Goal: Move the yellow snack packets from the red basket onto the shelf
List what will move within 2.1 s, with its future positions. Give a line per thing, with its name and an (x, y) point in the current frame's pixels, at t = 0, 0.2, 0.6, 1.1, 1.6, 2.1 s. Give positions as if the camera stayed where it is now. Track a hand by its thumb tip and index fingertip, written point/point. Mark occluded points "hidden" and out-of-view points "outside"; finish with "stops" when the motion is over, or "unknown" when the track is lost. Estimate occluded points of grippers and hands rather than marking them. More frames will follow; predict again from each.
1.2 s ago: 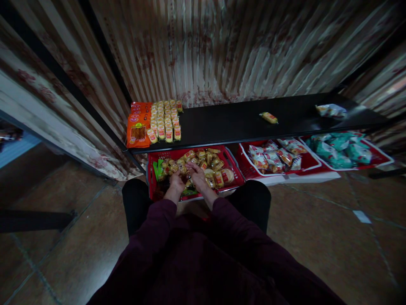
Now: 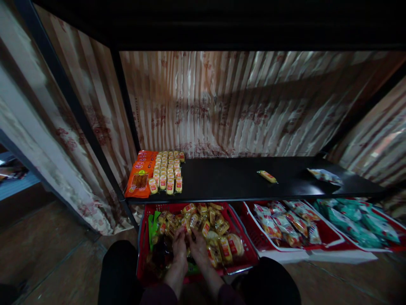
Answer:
yellow snack packet with red label: (187, 225) (188, 225) (190, 217) (193, 210) (199, 199) (197, 180)
right hand: (188, 232)/(186, 230) (190, 230)/(188, 227) (193, 225)/(191, 220) (196, 217)/(194, 212) (201, 205)/(200, 199) (198, 185)/(198, 182)

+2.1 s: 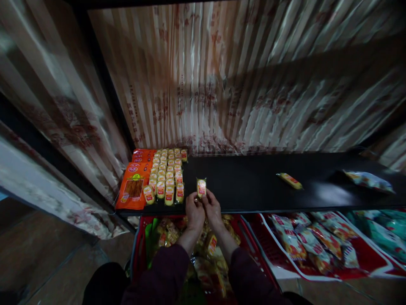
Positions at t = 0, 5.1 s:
yellow snack packet with red label: (202, 188) (185, 160)

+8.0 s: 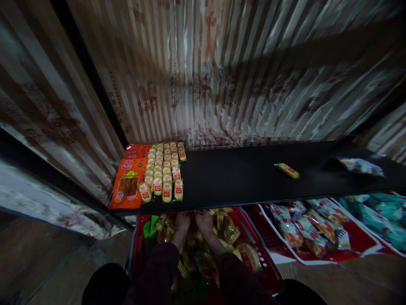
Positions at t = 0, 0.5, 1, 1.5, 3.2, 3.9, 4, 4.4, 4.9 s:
yellow snack packet with red label: hidden (192, 226) (191, 238) (189, 241) (184, 242) (186, 240) (188, 243) (187, 240) (193, 241)
left hand: (188, 216)/(190, 213) (190, 233)/(188, 229) (194, 255)/(192, 245) (190, 255)/(186, 246) (183, 249)/(183, 247) (184, 248)/(185, 250) (186, 249)/(187, 250) (193, 257)/(188, 251) (189, 250)/(191, 247)
right hand: (199, 213)/(195, 211) (196, 234)/(195, 226) (197, 249)/(195, 236) (195, 258)/(193, 240) (192, 262)/(189, 242) (195, 263)/(191, 246) (195, 263)/(192, 244) (197, 262)/(192, 245) (196, 257)/(197, 241)

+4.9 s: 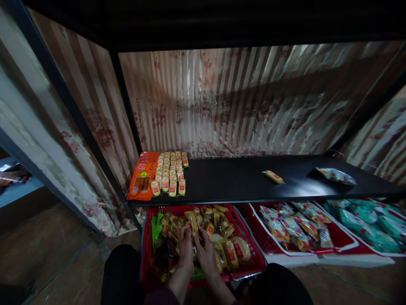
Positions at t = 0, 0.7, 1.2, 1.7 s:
yellow snack packet with red label: (193, 224) (197, 213) (200, 206) (199, 195)
left hand: (190, 228)/(191, 228) (194, 225)/(195, 217) (197, 218)/(197, 212) (197, 206)/(197, 202)
right hand: (195, 233)/(196, 226) (201, 222)/(200, 214) (203, 215)/(203, 208) (202, 204)/(202, 199)

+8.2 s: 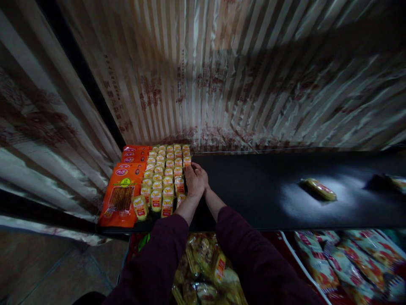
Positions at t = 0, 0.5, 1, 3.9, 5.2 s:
left hand: (203, 168)/(204, 164) (201, 168)/(198, 165) (203, 171)/(200, 168) (205, 289)/(202, 282) unknown
right hand: (192, 172)/(189, 165) (193, 171)/(189, 165) (197, 176)/(192, 169) (217, 261)/(212, 256) outside/(204, 282)

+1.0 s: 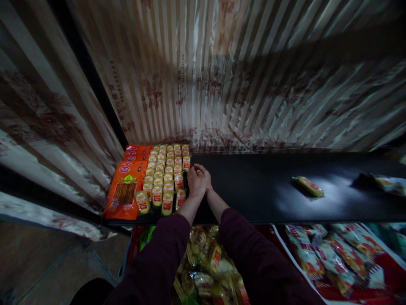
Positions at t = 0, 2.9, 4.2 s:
left hand: (201, 169)/(198, 166) (202, 276)/(199, 269) unknown
right hand: (196, 174)/(191, 168) (214, 252)/(209, 248) outside/(201, 266)

